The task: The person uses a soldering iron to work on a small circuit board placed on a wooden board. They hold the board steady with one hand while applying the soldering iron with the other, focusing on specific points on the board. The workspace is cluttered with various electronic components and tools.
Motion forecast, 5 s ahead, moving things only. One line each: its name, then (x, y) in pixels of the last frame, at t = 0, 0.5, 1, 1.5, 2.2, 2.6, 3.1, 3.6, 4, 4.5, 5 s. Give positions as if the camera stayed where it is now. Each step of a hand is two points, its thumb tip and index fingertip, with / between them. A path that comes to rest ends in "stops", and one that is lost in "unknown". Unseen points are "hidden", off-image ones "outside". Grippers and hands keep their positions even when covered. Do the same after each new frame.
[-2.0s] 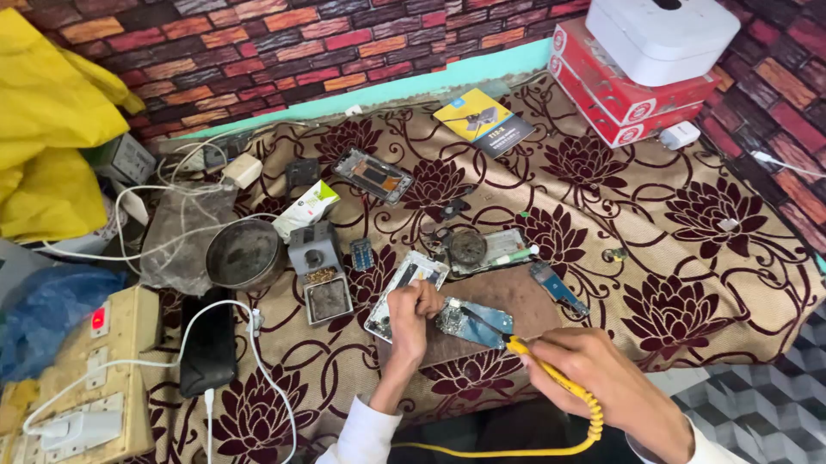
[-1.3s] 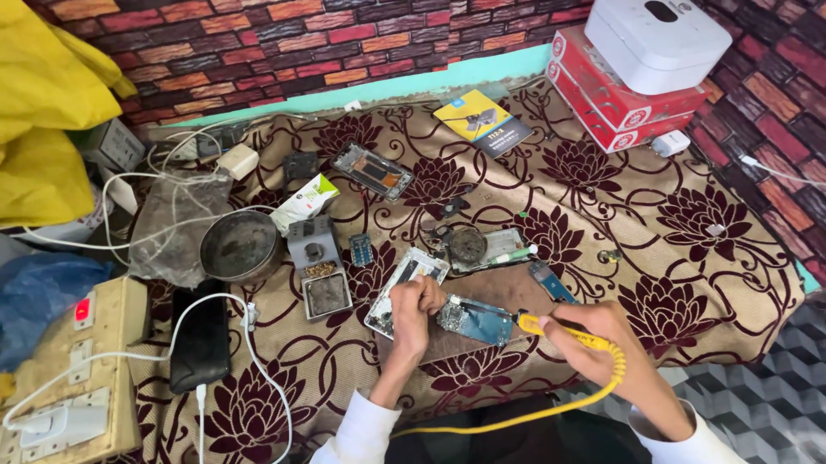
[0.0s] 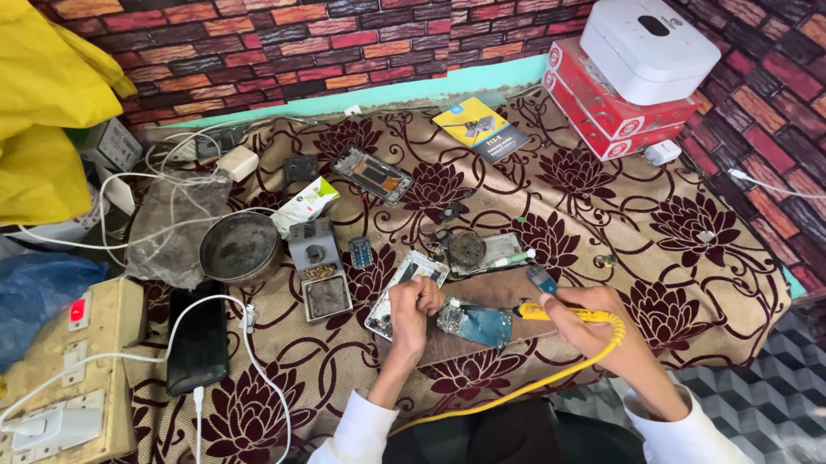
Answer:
right hand: (547, 303)/(546, 316) (540, 321)/(550, 326) (542, 333)/(541, 326) (548, 306)/(556, 325) (542, 330)/(541, 324) (542, 328)/(542, 324) (542, 338)/(538, 313) (555, 336)/(551, 311) (558, 318)/(555, 326) (562, 307)/(564, 333) (560, 309)/(563, 328)

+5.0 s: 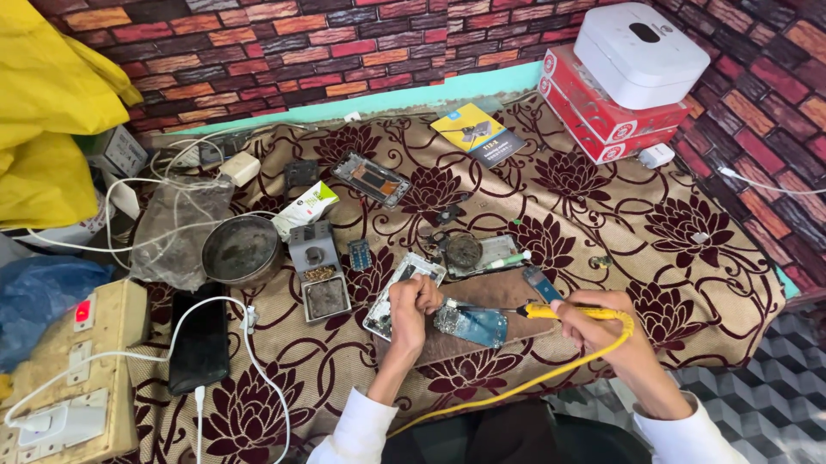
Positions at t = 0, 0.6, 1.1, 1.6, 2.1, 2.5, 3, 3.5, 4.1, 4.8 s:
yellow soldering iron: (542, 311) (540, 310) (538, 310) (524, 313) (557, 366) (560, 376) (563, 382) (575, 353) (546, 333) (543, 327)
left hand: (414, 278)/(415, 307) (413, 280)/(415, 308) (412, 280)/(415, 309) (413, 274)/(412, 304) (414, 272)/(416, 301) (420, 276)/(422, 306) (421, 276)/(423, 307) (412, 282)/(414, 311) (405, 296)/(411, 325) (406, 296)/(409, 324)
right hand: (557, 309)/(560, 328) (552, 303)/(555, 321) (549, 309)/(558, 329) (541, 319)/(538, 325) (577, 371)/(575, 364) (579, 382)/(576, 373) (581, 387)/(580, 379) (597, 359)/(593, 360) (567, 334)/(566, 346) (563, 333)/(555, 336)

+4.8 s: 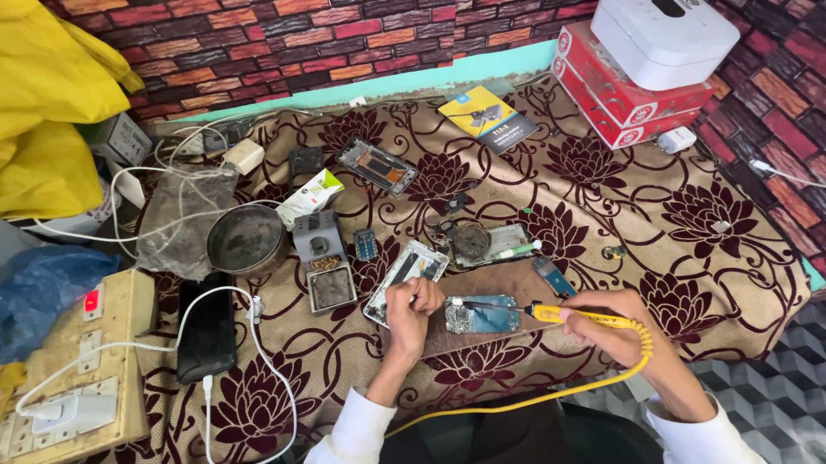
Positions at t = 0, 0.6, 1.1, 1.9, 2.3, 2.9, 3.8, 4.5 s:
left hand: (410, 281)/(413, 309) (410, 282)/(413, 309) (413, 301)/(414, 328) (417, 302)/(418, 327) (417, 299)/(416, 327) (416, 301)/(414, 327) (438, 328)/(440, 353) (440, 337)/(443, 361)

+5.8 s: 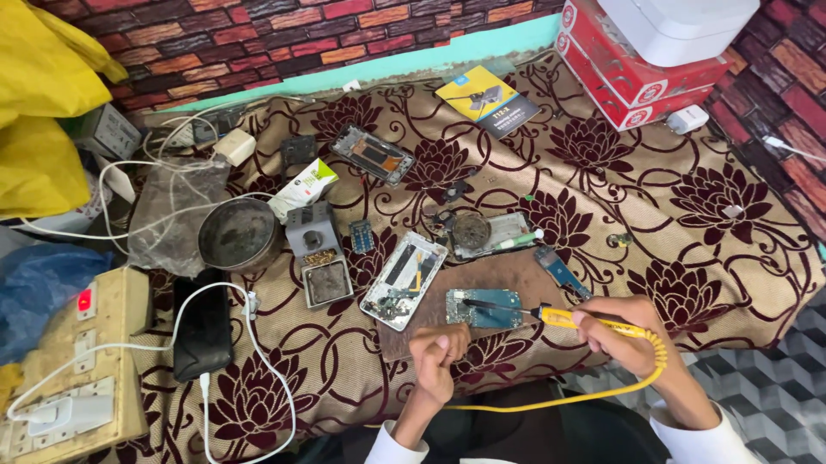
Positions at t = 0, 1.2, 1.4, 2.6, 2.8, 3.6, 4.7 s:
right hand: (580, 321)/(578, 332) (587, 319)/(576, 323) (587, 319)/(576, 322) (590, 328)/(579, 332) stops

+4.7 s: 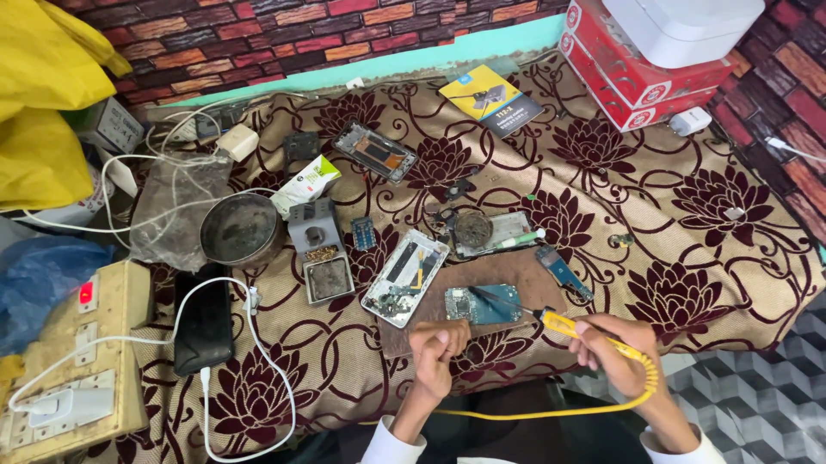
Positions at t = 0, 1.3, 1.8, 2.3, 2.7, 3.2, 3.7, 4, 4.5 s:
left hand: (443, 335)/(439, 355) (443, 335)/(440, 355) (444, 334)/(440, 354) (441, 331)/(438, 352) (442, 330)/(437, 350) (440, 333)/(438, 354) (437, 335)/(436, 355) (409, 314)/(413, 336) (416, 312)/(416, 333)
right hand: (585, 329)/(572, 330) (581, 336)/(567, 335) (579, 335)/(566, 337) (577, 338)/(565, 338) (575, 333)/(563, 338) (583, 316)/(572, 316) (577, 310)/(571, 319) (577, 312)/(569, 317) (581, 318)/(571, 319)

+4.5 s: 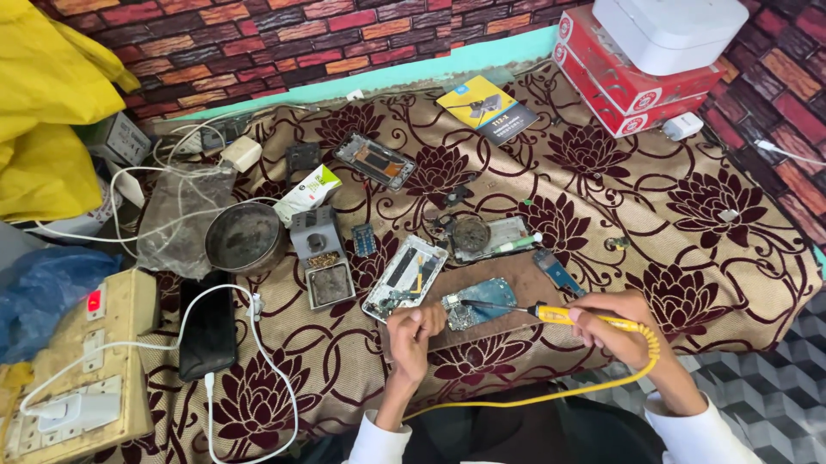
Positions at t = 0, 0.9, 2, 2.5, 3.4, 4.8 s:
yellow soldering iron: (554, 314) (534, 363) (501, 394) (497, 395) (518, 403) (550, 347)
right hand: (579, 317)/(569, 320) (553, 373)/(550, 365) (508, 422)/(513, 399) (505, 424)/(509, 400) (531, 420)/(533, 403) (574, 357)/(564, 355)

